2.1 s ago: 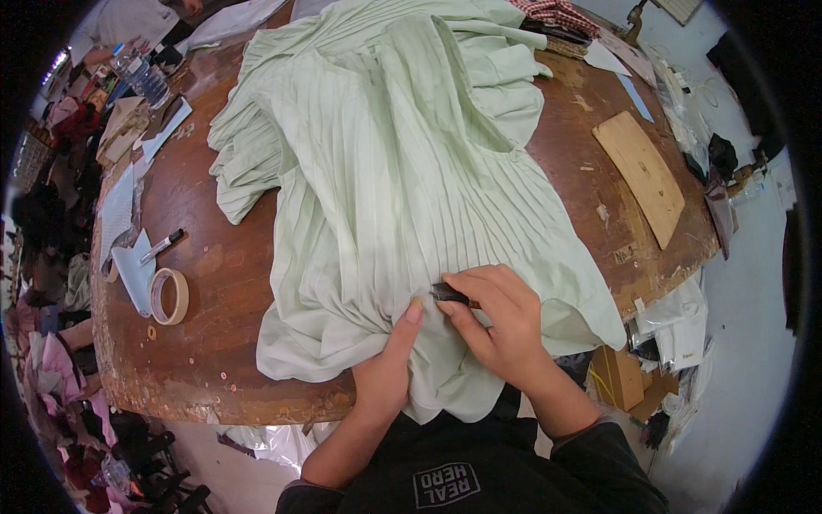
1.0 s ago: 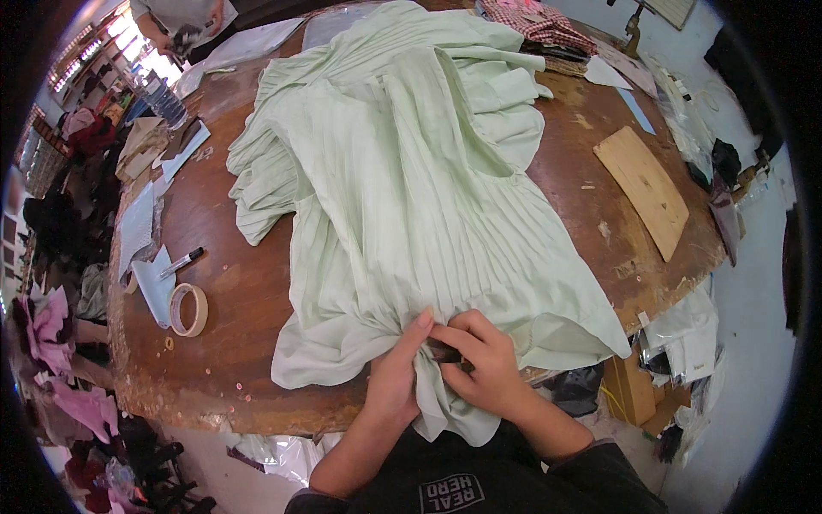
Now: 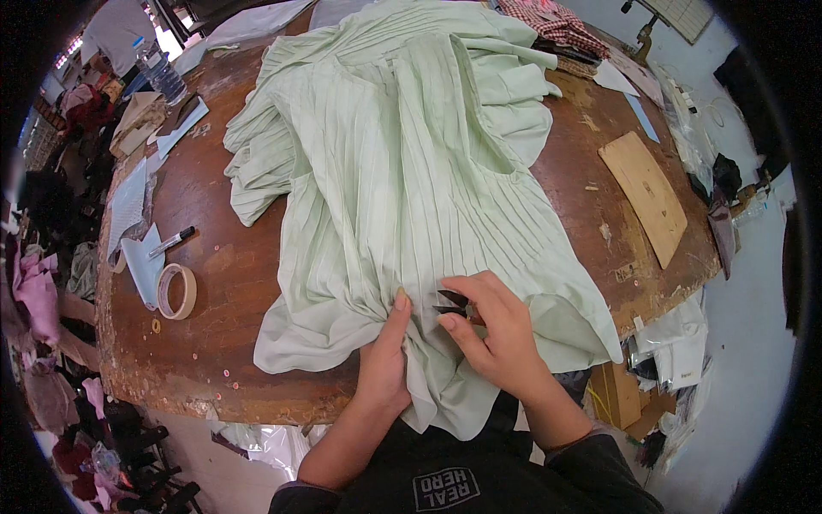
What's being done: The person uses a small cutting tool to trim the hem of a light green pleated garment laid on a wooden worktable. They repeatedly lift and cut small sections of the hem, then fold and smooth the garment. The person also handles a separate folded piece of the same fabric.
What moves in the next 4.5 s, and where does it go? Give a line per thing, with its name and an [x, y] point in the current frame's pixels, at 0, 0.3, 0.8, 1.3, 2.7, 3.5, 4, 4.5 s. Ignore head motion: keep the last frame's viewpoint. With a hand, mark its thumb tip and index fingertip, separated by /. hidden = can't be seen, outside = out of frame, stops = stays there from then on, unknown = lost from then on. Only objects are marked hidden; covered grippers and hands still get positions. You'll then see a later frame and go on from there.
yellow-handled thread snips: [466, 307] [455, 315] [449, 317] [456, 313] [452, 314] [454, 311] [478, 315] [506, 289]
left hand: [402, 297]/[414, 280] [402, 298]/[415, 282] [407, 302]/[414, 284] [402, 299]/[412, 284] [403, 298]/[407, 282] [406, 299]/[404, 282] [413, 298]/[405, 278] [399, 297]/[396, 274]
right hand: [443, 318]/[450, 288] [434, 319]/[443, 298] [432, 318]/[439, 299] [437, 314]/[445, 297] [433, 317]/[443, 299] [432, 317]/[442, 297] [444, 326]/[456, 287] [466, 309]/[477, 266]

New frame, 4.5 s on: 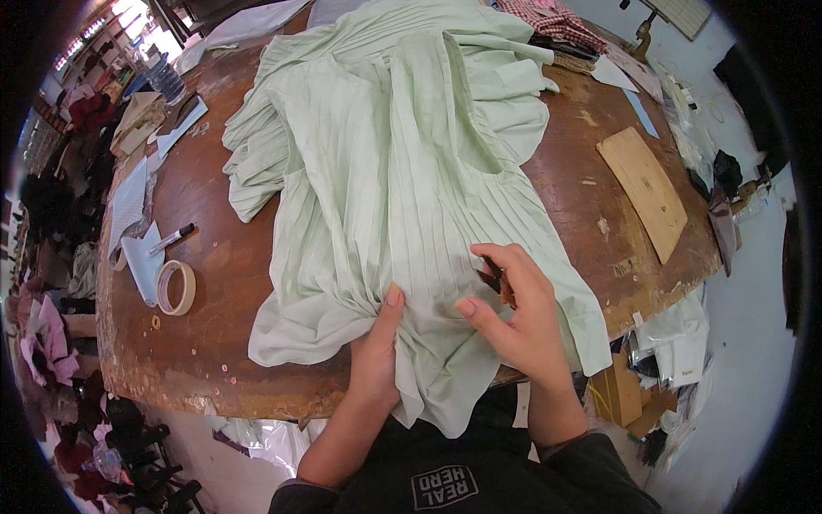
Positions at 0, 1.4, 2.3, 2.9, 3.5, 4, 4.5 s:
yellow-handled thread snips: [500, 283] [454, 310] [484, 312] [477, 302] [460, 312] [473, 307] [478, 358]
left hand: [394, 291]/[392, 269] [411, 301]/[388, 278] [404, 292]/[411, 276] [420, 296]/[415, 280] [419, 298]/[420, 282] [422, 298]/[416, 282] [424, 300]/[410, 281]
right hand: [460, 302]/[471, 259] [442, 317]/[446, 300] [445, 323]/[459, 285] [449, 315]/[463, 287] [439, 313]/[451, 299] [446, 313]/[457, 294] [471, 324]/[450, 327]

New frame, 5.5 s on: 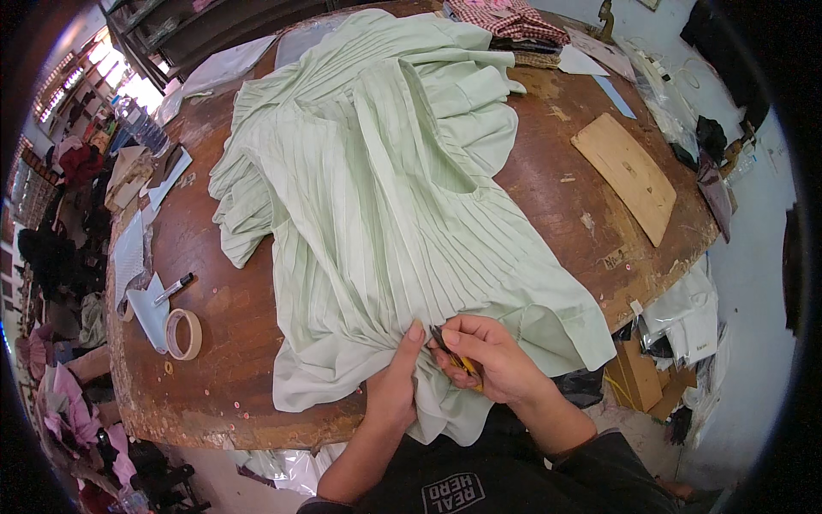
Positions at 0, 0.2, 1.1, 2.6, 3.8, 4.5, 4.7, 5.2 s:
light green pleated sleeveless top: [401, 254] [401, 255] [392, 223] [386, 221] [386, 216] [385, 199] stops
yellow-handled thread snips: [455, 355] [455, 354] [450, 286] [479, 259] [464, 232] [448, 240] [444, 245] [440, 246]
left hand: [417, 325]/[410, 307] [417, 326]/[409, 308] [392, 261]/[397, 248] [407, 249]/[422, 255] [410, 243]/[430, 245] [403, 239]/[420, 241] stops
right hand: [446, 329]/[441, 348] [447, 328]/[443, 348] [430, 290]/[423, 267] [444, 263]/[449, 241] [438, 244]/[441, 227] [430, 251]/[435, 230] [430, 255]/[432, 232] [430, 254]/[428, 234]

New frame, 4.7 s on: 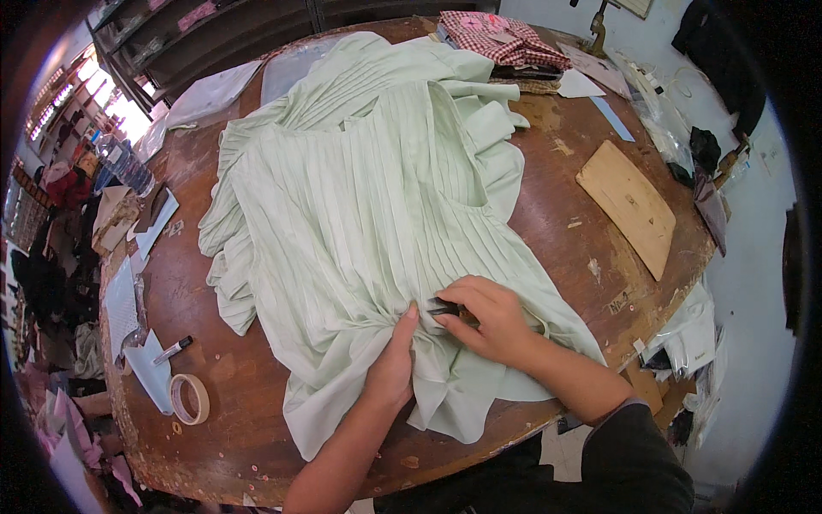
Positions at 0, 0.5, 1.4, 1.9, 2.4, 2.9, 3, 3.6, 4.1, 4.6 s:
light green pleated sleeveless top: [389, 260] [389, 260] [386, 296] [395, 304] [404, 312] [415, 342] [415, 342] [415, 346] [417, 341] [423, 357]
yellow-handled thread snips: [456, 310] [452, 313] [465, 319] [474, 400] [480, 401] [482, 437] [482, 432] [482, 425] [485, 415] [496, 429]
left hand: [412, 304]/[429, 295] [414, 305]/[427, 295] [423, 352]/[418, 336] [415, 364]/[413, 354] [425, 370]/[432, 360] [445, 415]/[443, 403] [445, 412]/[432, 393] [443, 399]/[430, 376] [445, 392]/[447, 372] [455, 418]/[441, 396]
right hand: [441, 320]/[443, 298] [441, 319]/[440, 301] [459, 330]/[452, 311] [468, 373]/[445, 389] [477, 376]/[454, 389] [480, 424]/[461, 421] [481, 418]/[463, 416] [483, 405]/[465, 409] [489, 393]/[469, 397] [498, 413]/[475, 413]

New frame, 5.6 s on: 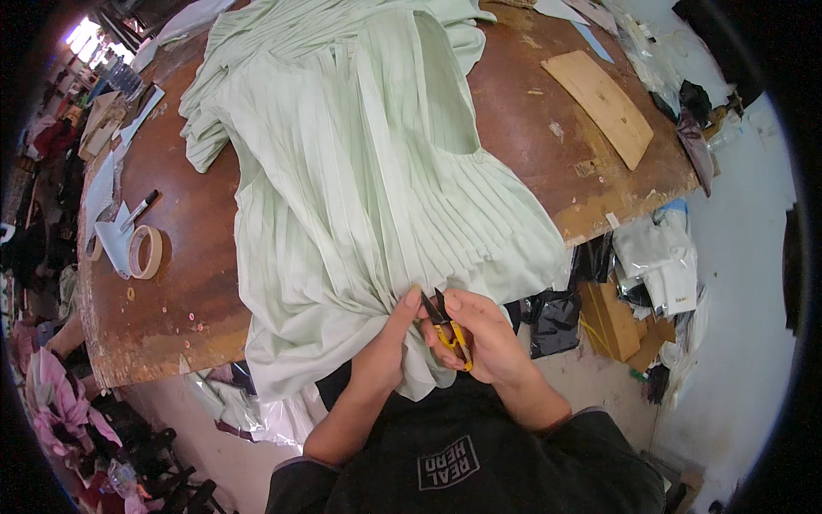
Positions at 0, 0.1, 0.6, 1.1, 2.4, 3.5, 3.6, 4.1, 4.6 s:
yellow-handled thread snips: [446, 329] [448, 325] [453, 315] [451, 315] [473, 328] [442, 287] [441, 288] [447, 324] [453, 318]
left hand: [413, 293]/[424, 305] [412, 292]/[424, 301] [420, 289]/[429, 285] [418, 282]/[427, 280] [404, 277]/[404, 258] [404, 277]/[416, 262] [405, 278]/[417, 262] [409, 275]/[419, 276] [417, 281]/[427, 277]
right hand: [453, 294]/[425, 317] [456, 289]/[428, 312] [453, 285]/[437, 303] [447, 287]/[435, 304] [434, 332]/[440, 291] [425, 291]/[432, 270] [425, 290]/[432, 270] [451, 302]/[422, 311] [457, 293]/[429, 297]

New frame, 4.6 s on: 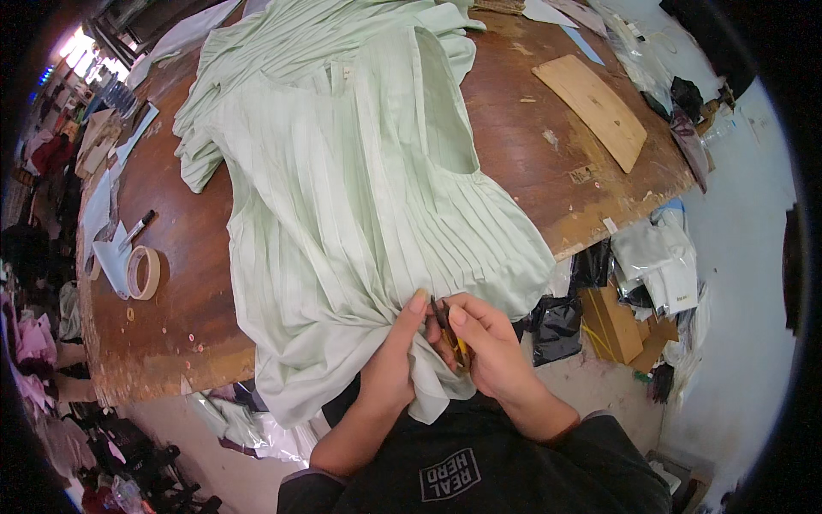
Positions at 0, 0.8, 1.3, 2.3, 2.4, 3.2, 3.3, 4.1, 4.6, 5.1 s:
light green pleated sleeveless top: [367, 221] [373, 217] [373, 217] [375, 222] [376, 221] [385, 214] stops
yellow-handled thread snips: [453, 334] [467, 348] [457, 332] [447, 364] [447, 364] [466, 343] [468, 341] [484, 302] [496, 305] [456, 352]
left hand: [416, 298]/[426, 293] [418, 295]/[426, 282] [415, 297]/[439, 312] [417, 298]/[429, 285] [420, 298]/[431, 286] [439, 293]/[453, 285] [451, 287]/[459, 282] [446, 282]/[456, 273] stops
right hand: [456, 309]/[428, 314] [469, 318]/[443, 325] [456, 302]/[439, 320] [422, 373]/[419, 331] [423, 374]/[419, 331] [446, 340]/[445, 303] [449, 342]/[447, 303] [467, 304]/[476, 281] [465, 310]/[480, 283] [437, 359]/[440, 313]

